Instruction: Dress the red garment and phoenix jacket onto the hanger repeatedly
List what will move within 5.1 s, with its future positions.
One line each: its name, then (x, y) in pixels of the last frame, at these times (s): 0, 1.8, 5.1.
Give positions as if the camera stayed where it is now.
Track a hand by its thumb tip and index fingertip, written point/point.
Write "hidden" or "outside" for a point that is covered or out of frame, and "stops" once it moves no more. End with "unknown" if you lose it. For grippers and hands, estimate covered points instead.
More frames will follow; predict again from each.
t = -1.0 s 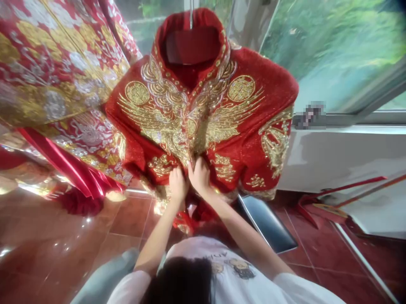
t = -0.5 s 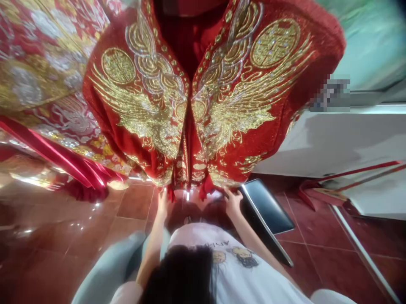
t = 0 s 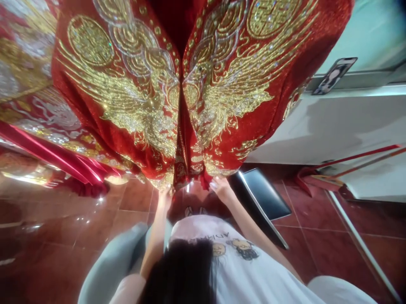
left hand: (173, 184)/(171, 184) (191, 186)/(187, 182) outside/(58, 36)
right hand: (215, 177)/(216, 177) (196, 187)/(199, 183) outside/(269, 7)

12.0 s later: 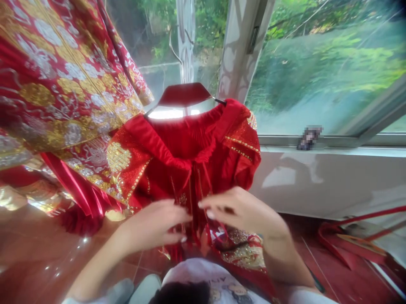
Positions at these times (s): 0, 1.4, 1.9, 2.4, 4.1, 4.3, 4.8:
red pleated drawstring garment: (190, 182) (191, 183) (192, 176) (198, 193) (196, 192) (197, 191) (204, 185)
right hand: (210, 211)/(199, 209) (235, 129)/(247, 111) (263, 105)/(260, 105) (245, 143)/(249, 139) unknown

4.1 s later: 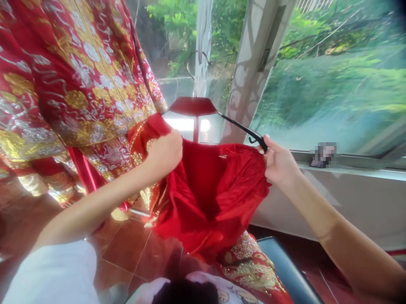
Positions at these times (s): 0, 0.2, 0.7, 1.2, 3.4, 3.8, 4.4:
red pleated drawstring garment: (203, 194) (204, 193) (210, 189) (204, 179) (196, 180) (188, 185) (192, 181)
left hand: (178, 141)/(176, 141) (221, 138)/(213, 138) (252, 111)/(236, 123) (243, 113)/(267, 78) (132, 161)/(129, 171) (121, 133)/(121, 136) (147, 112)/(151, 122)

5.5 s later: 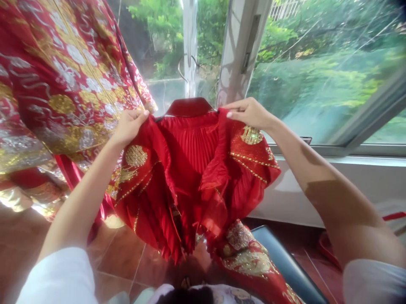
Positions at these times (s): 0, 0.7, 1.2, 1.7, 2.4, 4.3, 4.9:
left hand: (150, 110)/(145, 125) (152, 118)/(141, 131) (150, 134)/(150, 132) (194, 197)/(190, 200) (191, 222)/(193, 227) (184, 200)/(188, 205) (192, 197)/(194, 202)

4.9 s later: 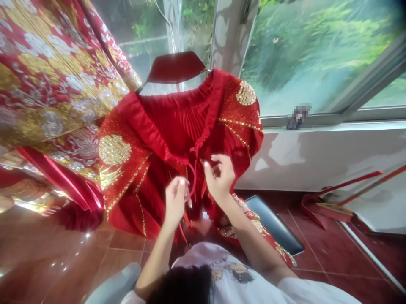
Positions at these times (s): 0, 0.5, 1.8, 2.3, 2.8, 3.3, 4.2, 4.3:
left hand: (186, 181)/(189, 185) (192, 198)/(195, 209) (172, 180)/(176, 172) (180, 179)/(179, 180) (136, 194)/(146, 205) (171, 231)/(172, 193) (95, 159)/(90, 157) (88, 151)/(87, 153)
right hand: (206, 165)/(208, 160) (192, 175)/(191, 186) (179, 196)/(178, 207) (181, 192)/(178, 200) (179, 193)/(174, 198) (181, 195)/(179, 203) (235, 135)/(235, 137) (234, 132)/(233, 135)

